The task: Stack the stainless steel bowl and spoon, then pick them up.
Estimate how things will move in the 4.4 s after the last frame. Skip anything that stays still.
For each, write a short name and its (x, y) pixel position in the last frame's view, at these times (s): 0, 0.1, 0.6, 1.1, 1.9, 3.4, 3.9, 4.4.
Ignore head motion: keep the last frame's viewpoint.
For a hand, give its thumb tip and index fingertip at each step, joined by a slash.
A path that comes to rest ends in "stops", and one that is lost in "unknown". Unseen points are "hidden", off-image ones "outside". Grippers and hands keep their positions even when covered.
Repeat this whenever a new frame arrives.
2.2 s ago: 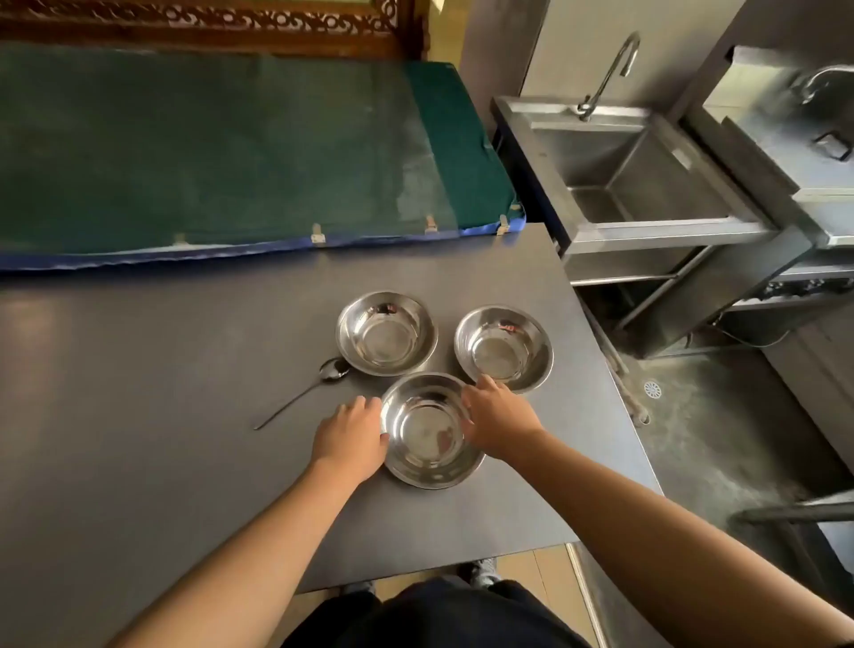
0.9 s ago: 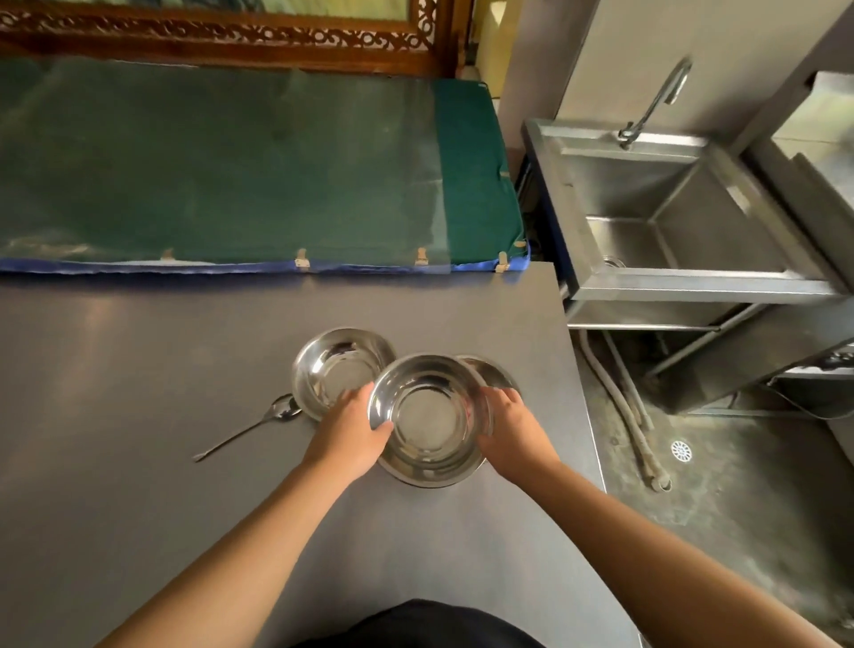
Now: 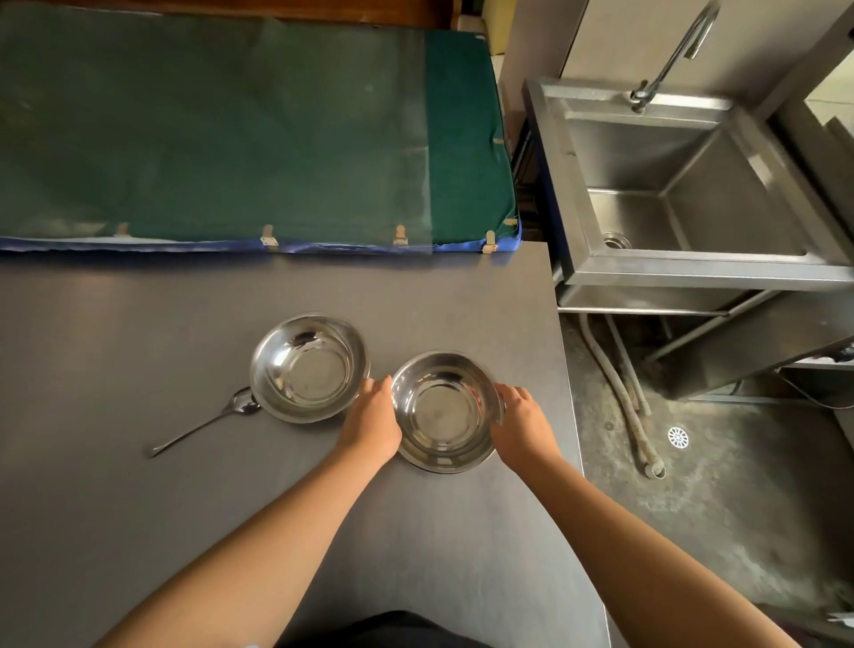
stainless steel bowl: (444, 410) (445, 410) (442, 419) (353, 383) (311, 368) (320, 405) (321, 419) (321, 426)
stainless steel spoon: (208, 421) (208, 421) (208, 421) (208, 421) (208, 421) (162, 410) (195, 416) (242, 447)
left hand: (384, 420)/(390, 383) (388, 421)/(388, 384) (386, 426)/(386, 403) (296, 383)/(291, 352) (255, 379)/(257, 354) (182, 431)/(177, 437) (270, 421)/(263, 425) (294, 438)/(296, 439)
right hand: (502, 420)/(494, 390) (501, 421)/(497, 392) (493, 429)/(498, 410) (405, 389)/(416, 368) (362, 374)/(373, 354) (361, 423)/(375, 403) (359, 438)/(373, 418) (367, 453)/(379, 426)

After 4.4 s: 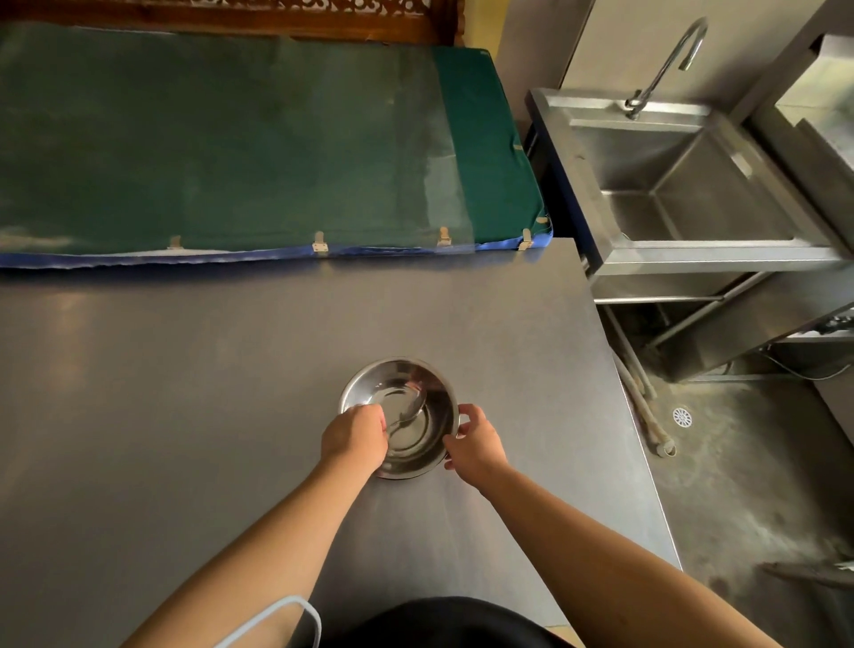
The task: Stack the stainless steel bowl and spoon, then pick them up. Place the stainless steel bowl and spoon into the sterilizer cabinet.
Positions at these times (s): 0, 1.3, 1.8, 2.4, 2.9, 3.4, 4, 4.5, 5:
stainless steel bowl: (400, 417) (393, 425) (422, 387) outside hidden hidden hidden hidden hidden
left hand: (380, 429)/(381, 429) (336, 426)/(345, 402) (353, 371)/(360, 353) (775, 491)/(766, 447) outside unknown
right hand: (449, 438)/(453, 413) (447, 457)/(449, 426) (493, 426)/(493, 397) outside unknown

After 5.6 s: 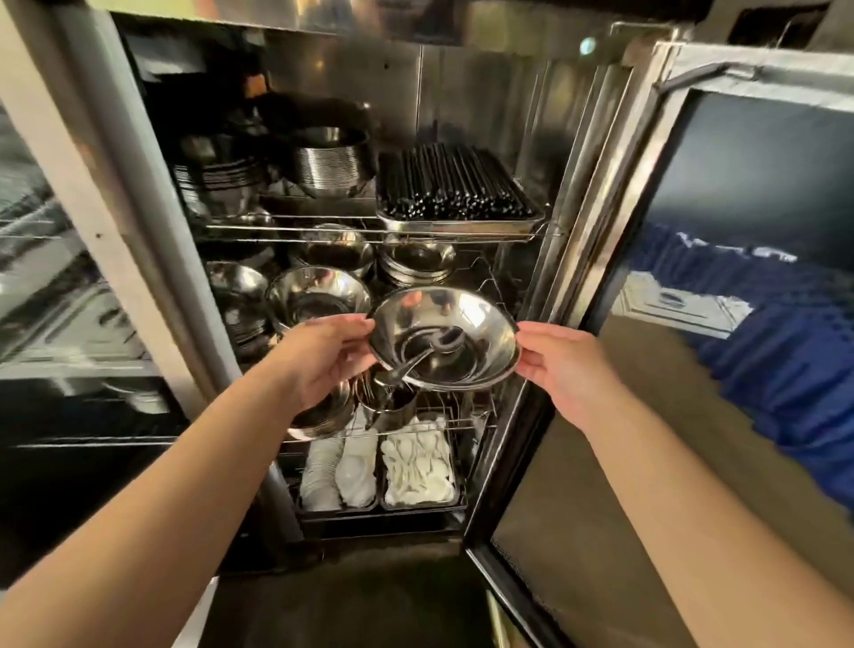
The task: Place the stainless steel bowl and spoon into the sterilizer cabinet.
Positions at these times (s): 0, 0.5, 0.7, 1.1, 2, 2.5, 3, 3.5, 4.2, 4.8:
stainless steel bowl: (443, 338) (456, 316) stops
stainless steel spoon: (419, 358) (419, 358) (419, 358) (419, 358) (435, 359) (426, 362) (426, 340) (434, 401) (402, 408) (388, 430)
left hand: (373, 330)/(384, 327) (416, 314)/(419, 320) (422, 308)/(426, 310) (423, 306)/(424, 310) (416, 336)/(411, 326) (385, 382)/(383, 355) (381, 388)/(382, 355) (379, 391)/(382, 354) stops
right hand: (514, 340)/(516, 330) (498, 304)/(501, 322) (492, 305)/(492, 312) (485, 305)/(493, 313) (469, 317)/(467, 308) (444, 335)/(434, 335) (460, 324)/(450, 328) (453, 371)/(441, 363) (419, 391)/(415, 388) (412, 402)/(398, 401)

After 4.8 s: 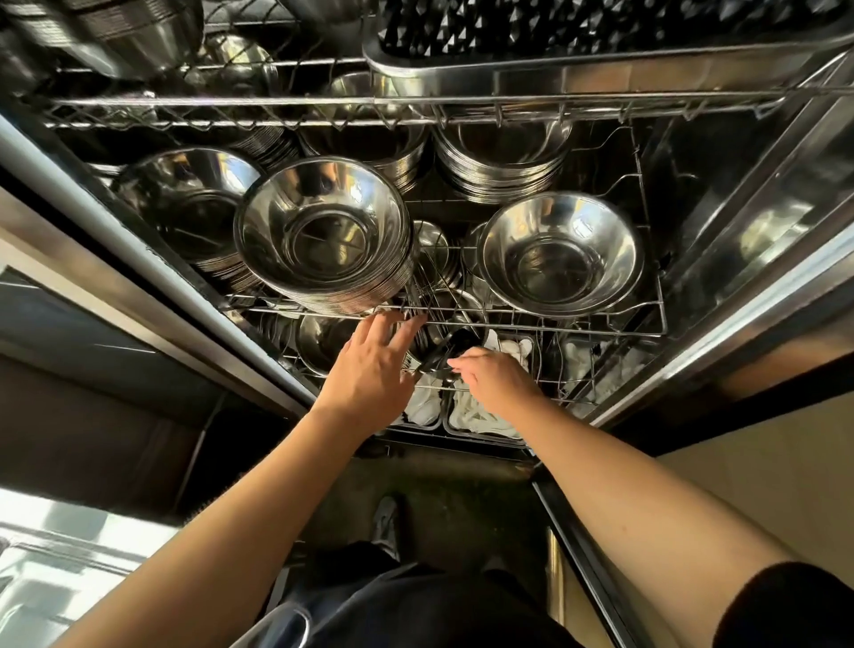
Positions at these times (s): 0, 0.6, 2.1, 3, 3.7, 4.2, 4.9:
stainless steel bowl: (559, 254) (559, 254) (552, 255) (510, 262) (490, 264) (493, 264) (488, 271)
left hand: (415, 371)/(417, 306) (420, 371)/(416, 304) (538, 314)/(503, 225) (496, 319)/(455, 240) (500, 329)/(467, 245) (494, 327)/(457, 258) (456, 393)/(426, 306)
right hand: (467, 365)/(450, 358) (465, 374)/(450, 356) (541, 324)/(627, 232) (505, 328)/(580, 241) (512, 281)/(555, 234) (525, 290)/(562, 244) (546, 387)/(565, 325)

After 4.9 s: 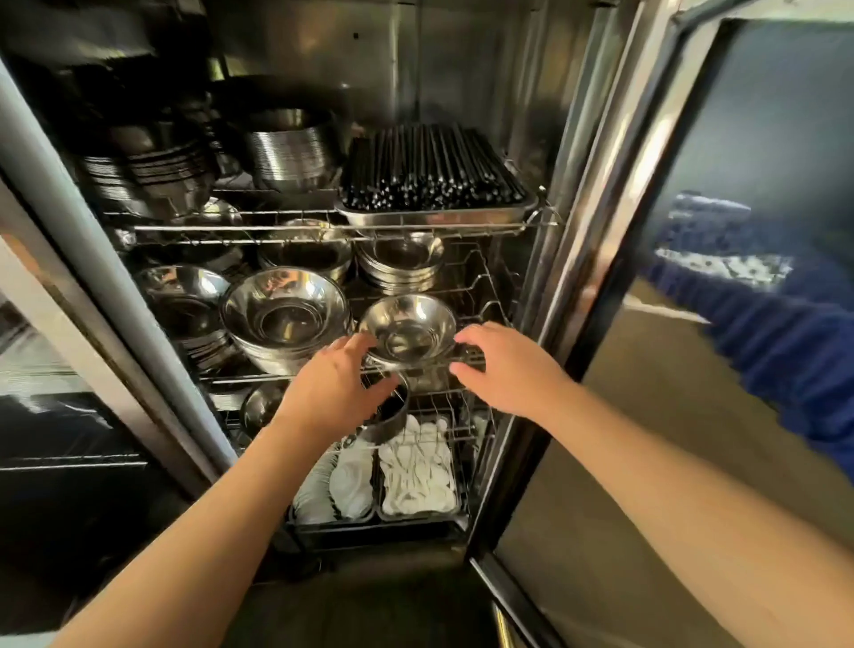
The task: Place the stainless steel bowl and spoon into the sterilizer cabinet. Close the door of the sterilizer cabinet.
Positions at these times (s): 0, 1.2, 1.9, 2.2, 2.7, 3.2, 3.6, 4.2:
glass sterilizer cabinet door: (701, 347) (787, 469) outside outside (450, 522) (378, 371) (346, 321) (322, 271)

